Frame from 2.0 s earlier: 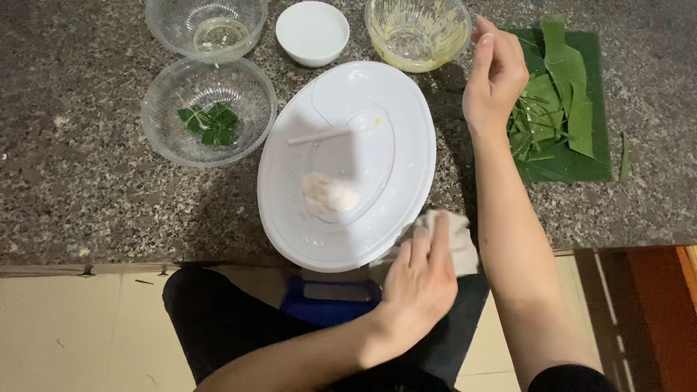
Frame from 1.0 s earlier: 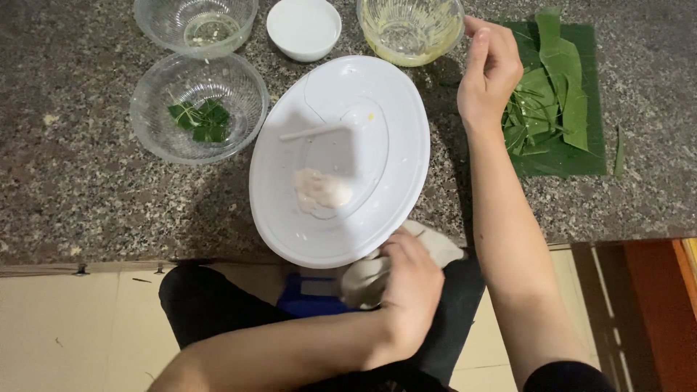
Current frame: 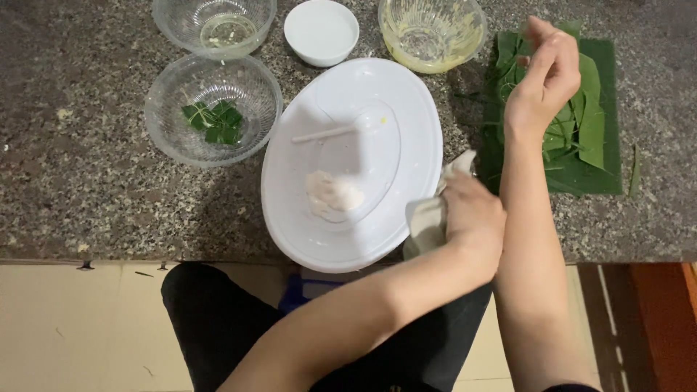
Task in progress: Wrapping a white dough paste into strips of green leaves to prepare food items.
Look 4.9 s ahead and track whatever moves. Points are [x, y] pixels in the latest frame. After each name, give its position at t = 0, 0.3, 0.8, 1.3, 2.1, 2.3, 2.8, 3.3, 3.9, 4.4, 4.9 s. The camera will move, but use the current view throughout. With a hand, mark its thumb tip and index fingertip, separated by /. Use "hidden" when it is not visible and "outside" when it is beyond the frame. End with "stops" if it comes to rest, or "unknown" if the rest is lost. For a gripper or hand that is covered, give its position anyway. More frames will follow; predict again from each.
off-white cloth: [433, 212] [422, 264] [487, 217] [483, 226] [480, 226] [475, 228] [476, 229] [469, 251] [5, 186] outside outside
left hand: [469, 210]/[462, 174] [457, 283]/[464, 257] [514, 197]/[495, 166] [508, 210]/[501, 185] [491, 216]/[485, 181] [495, 245]/[487, 212] [492, 225]/[481, 188] [482, 227]/[482, 220] [9, 211]/[36, 150] [240, 217]/[248, 218] [415, 181]/[393, 49]
right hand: [551, 41]/[529, 23] [550, 42]/[527, 27] outside/[665, 26] [530, 85]/[538, 67] [493, 141]/[530, 88] [494, 140]/[537, 79] [493, 135]/[545, 80] [539, 54]/[618, 30] [560, 48]/[587, 31] [544, 65]/[574, 18] [500, 102]/[351, 80]

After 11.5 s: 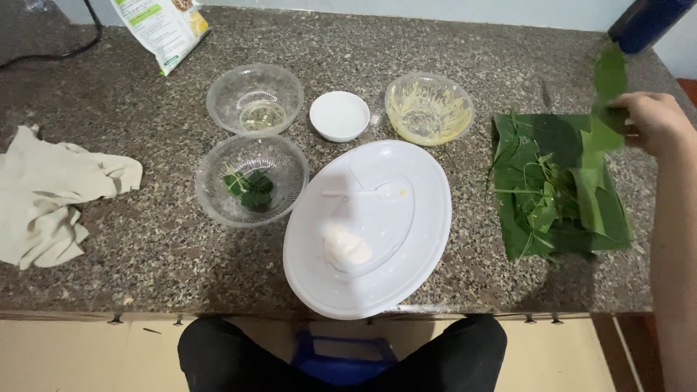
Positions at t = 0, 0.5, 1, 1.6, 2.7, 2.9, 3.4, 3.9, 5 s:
long green leaf strip: [608, 103] [605, 77] [477, 104] [403, 120] [398, 122] [399, 127] [395, 128] [389, 134] [382, 120]
right hand: [617, 98]/[615, 108] [613, 83]/[617, 92] [484, 100]/[493, 108] [406, 141]/[408, 135] [383, 154]/[380, 157] [388, 152]/[381, 157] [383, 159]/[384, 151] [378, 166]/[382, 144] [381, 171]/[381, 142]

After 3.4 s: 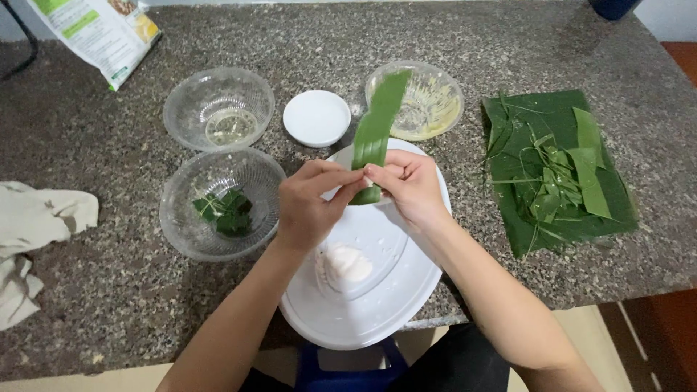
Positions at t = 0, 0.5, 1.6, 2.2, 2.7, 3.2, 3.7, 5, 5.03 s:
long green leaf strip: [377, 133] [370, 141] [361, 124] [356, 146] [354, 146] [342, 146] [342, 155] [368, 139] [368, 138]
small piece of white dough: [366, 175] [363, 172] [357, 180] [361, 180] [360, 180] [356, 174] [353, 179] [380, 164] [380, 164]
left hand: [361, 179]/[362, 172] [350, 178]/[353, 171] [356, 184]/[335, 172] [351, 183]/[340, 172] [354, 191]/[347, 167] [349, 181]/[345, 166] [345, 177]/[344, 167] [331, 255]/[326, 249] [331, 252]/[324, 249]
right hand: [367, 169]/[366, 158] [362, 178]/[363, 150] [366, 182]/[363, 148] [358, 192]/[367, 137] [369, 184]/[375, 132] [363, 181]/[369, 143] [355, 191]/[362, 144] [391, 153]/[385, 142] [390, 153]/[384, 141]

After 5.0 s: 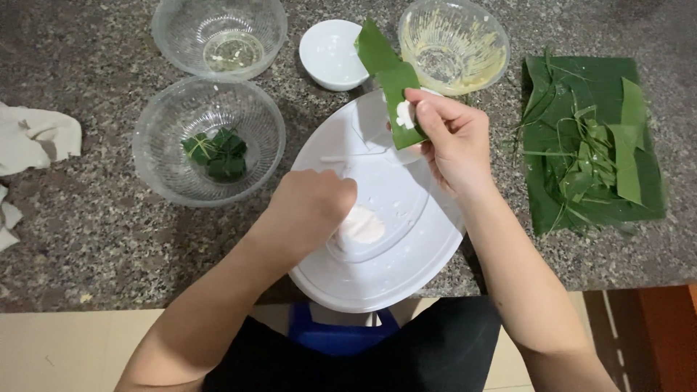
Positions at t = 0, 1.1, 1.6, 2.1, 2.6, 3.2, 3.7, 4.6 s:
long green leaf strip: [394, 82] [361, 111] [365, 110] [357, 112] [354, 111] [355, 106] stops
small piece of white dough: [405, 114] [370, 145] [387, 141] [377, 142] [374, 139] stops
left hand: [338, 208]/[333, 205] [363, 132]/[339, 135] [362, 124]/[341, 121] [365, 130]/[342, 123] [369, 135]/[344, 122] [359, 125]/[340, 115] [361, 126]/[340, 121] [359, 128]/[348, 126]
right hand: [419, 101]/[413, 86] [377, 142]/[378, 112] [389, 127]/[395, 104] [383, 127]/[381, 114] [371, 151]/[376, 116] [372, 148]/[375, 116] [378, 149]/[377, 118] [367, 152]/[370, 116]

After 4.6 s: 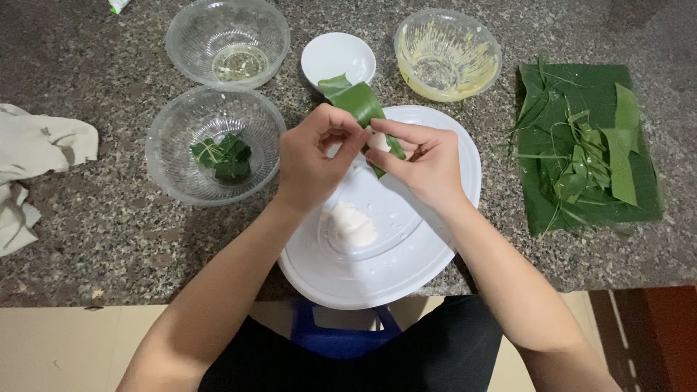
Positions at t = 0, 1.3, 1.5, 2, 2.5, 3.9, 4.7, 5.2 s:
long green leaf strip: [362, 111] [360, 108] [353, 85] [350, 81] [361, 106] [401, 99] [404, 99] [415, 110]
small piece of white dough: [377, 142] [371, 137] [370, 137] [367, 136] [369, 136] [389, 136] [382, 146] [393, 152]
left hand: [366, 132]/[356, 131] [370, 131]/[368, 119] [374, 131]/[369, 127] [363, 127]/[357, 124] [360, 134]/[362, 141] [366, 142]/[340, 165] [375, 167]/[330, 173] [380, 180]/[325, 189]
right hand: [373, 156]/[377, 122] [383, 154]/[385, 117] [379, 154]/[377, 120] [377, 156]/[372, 121] [378, 155]/[379, 119] [387, 144]/[400, 129] [383, 166]/[390, 148] [398, 169]/[405, 155]

